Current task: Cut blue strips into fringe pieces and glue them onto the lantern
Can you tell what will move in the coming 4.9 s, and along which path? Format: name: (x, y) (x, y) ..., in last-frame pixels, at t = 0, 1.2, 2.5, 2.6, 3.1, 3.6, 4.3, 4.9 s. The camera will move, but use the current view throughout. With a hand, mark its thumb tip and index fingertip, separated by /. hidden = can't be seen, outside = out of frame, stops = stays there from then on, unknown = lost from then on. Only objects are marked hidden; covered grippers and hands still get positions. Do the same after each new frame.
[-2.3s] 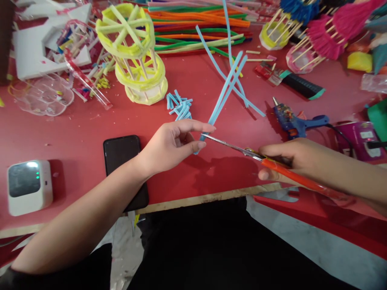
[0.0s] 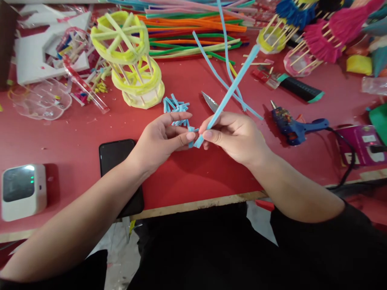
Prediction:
bunch of light blue pipe cleaners: (229, 95) (216, 109) (196, 102) (195, 102) (197, 103) (200, 104) (179, 80) (187, 84)
short light blue pipe cleaner piece: (192, 131) (198, 146) hidden hidden hidden hidden hidden (197, 125)
left hand: (207, 137)/(191, 119) (213, 153)/(198, 140) (209, 142)/(194, 120) (208, 142)/(194, 120) (207, 145)/(196, 121) (207, 148)/(196, 123) (206, 129)/(177, 126) (206, 127)/(179, 124)
right hand: (199, 138)/(202, 135) (195, 149)/(197, 137) (193, 145)/(184, 136) (193, 146)/(184, 137) (193, 149)/(179, 138) (194, 147)/(182, 140) (189, 141)/(202, 142) (194, 139)/(204, 141)

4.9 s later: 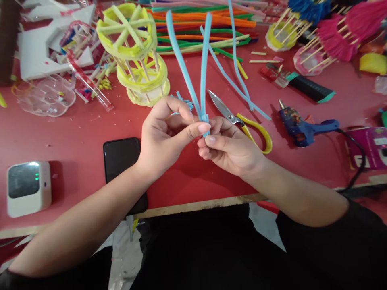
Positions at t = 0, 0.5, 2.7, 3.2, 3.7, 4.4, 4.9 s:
scissors with red and yellow handles: (238, 122) (238, 122) hidden hidden (275, 164) (269, 165) (263, 141)
bunch of light blue pipe cleaners: (197, 81) (200, 84) (214, 123) (215, 127) (216, 130) (214, 129) (190, 100)
short light blue pipe cleaner piece: (206, 124) (200, 126) (204, 151) (206, 155) (206, 157) (204, 155) (194, 134)
left hand: (216, 126)/(186, 122) (209, 128)/(212, 110) (208, 155)/(217, 142) (209, 160)/(217, 146) (210, 162)/(219, 149) (208, 160)/(216, 146) (197, 136)/(199, 115)

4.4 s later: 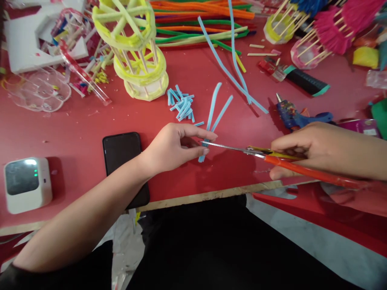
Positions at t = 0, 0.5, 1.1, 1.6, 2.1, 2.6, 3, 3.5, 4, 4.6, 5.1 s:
scissors with red and yellow handles: (266, 155) (260, 133) (234, 114) (227, 90) stops
bunch of light blue pipe cleaners: (213, 122) (189, 93) (198, 97) (232, 113) (226, 108) (226, 106) (227, 106) (228, 105) (222, 110) (220, 109) (218, 115)
short light blue pipe cleaner piece: (204, 148) (194, 127) (199, 131) (208, 157) (197, 129) (194, 122) (188, 116) (179, 104) hidden hidden hidden
left hand: (207, 153)/(215, 139) (197, 129)/(198, 108) (204, 135)/(207, 116) (216, 161)/(229, 145) (204, 127)/(187, 97) (192, 124)/(189, 95) (193, 121)/(183, 88) (182, 103)/(181, 108) (209, 119)/(199, 120) (214, 135)/(205, 114) (215, 144)/(209, 120)
right hand: (262, 179)/(290, 169) (256, 143)/(282, 135) (232, 130)/(222, 122) (222, 131)/(215, 128) (207, 135)/(213, 122) (206, 124)/(213, 119) (207, 124)/(214, 119) (207, 127)/(214, 119) (203, 132)/(206, 124) (200, 132)/(206, 122) (201, 142)/(206, 128)

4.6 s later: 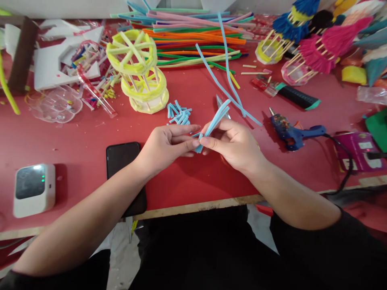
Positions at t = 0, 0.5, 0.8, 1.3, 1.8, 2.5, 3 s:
scissors with red and yellow handles: (221, 105) (221, 105) (221, 105) (221, 105) (221, 105) (221, 105) (232, 131)
bunch of light blue pipe cleaners: (213, 124) (212, 128) (208, 128) (203, 120) (203, 122) (201, 122) (201, 117)
left hand: (208, 147)/(202, 127) (210, 155)/(205, 132) (211, 155)/(202, 129) (205, 144)/(193, 126) (206, 146)/(193, 127) (209, 147)/(187, 132) (206, 142)/(189, 135)
right hand: (195, 145)/(201, 135) (196, 154)/(202, 140) (195, 154)/(209, 123) (194, 152)/(187, 137) (195, 152)/(189, 140) (193, 155)/(185, 144) (236, 144)/(236, 140)

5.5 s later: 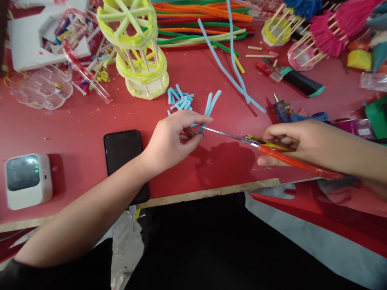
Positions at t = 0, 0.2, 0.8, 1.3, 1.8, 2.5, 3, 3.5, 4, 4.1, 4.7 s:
scissors with red and yellow handles: hidden (259, 145) (260, 149) (259, 153) (255, 151) (249, 150) (251, 130) (232, 97) stops
bunch of light blue pipe cleaners: (208, 111) (208, 112) (209, 118) (210, 121) (209, 120) (209, 119) (189, 94) (203, 103) (219, 115) (223, 110) (214, 114)
short light blue pipe cleaner piece: hidden hidden hidden hidden hidden hidden hidden hidden (207, 145) (206, 142) (199, 122)
left hand: (197, 137)/(211, 124) (196, 138)/(211, 125) (197, 140)/(212, 129) (198, 143)/(214, 132) (198, 142)/(213, 130) (199, 141)/(214, 128) (193, 124)/(198, 102) (202, 133)/(210, 114) (212, 149)/(224, 134) (213, 146)/(221, 129) (205, 124)/(197, 101)

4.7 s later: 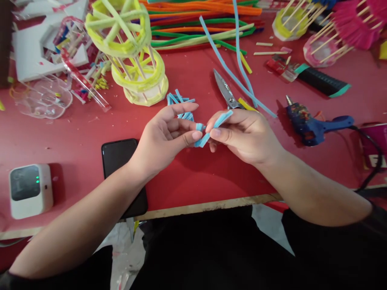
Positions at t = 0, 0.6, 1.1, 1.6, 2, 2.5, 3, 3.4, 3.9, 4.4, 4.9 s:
bunch of light blue pipe cleaners: (215, 127) (208, 130) (206, 132) (203, 139) (202, 141) (207, 135) (198, 125) (199, 124) (201, 123) (202, 122) (207, 123)
short light blue pipe cleaner piece: (199, 132) (201, 141) hidden hidden hidden hidden (195, 129) (196, 127) (196, 127) (197, 131) (198, 132)
left hand: (205, 135)/(198, 109) (213, 145)/(203, 123) (201, 145)/(200, 126) (195, 143)/(202, 131) (194, 143)/(201, 131) (193, 141)/(202, 129) (214, 140)/(196, 128) (215, 137)/(194, 128) (217, 138)/(195, 123) (207, 141)/(197, 122) (206, 144)/(204, 125)
right hand: (206, 135)/(208, 133) (200, 140)/(209, 118) (203, 134)/(202, 120) (208, 138)/(205, 147) (207, 140)/(208, 152) (204, 142)/(203, 132) (200, 149)/(202, 141) (201, 146)/(202, 141) (201, 145)/(201, 143) (209, 128)/(208, 127) (242, 142)/(248, 133)

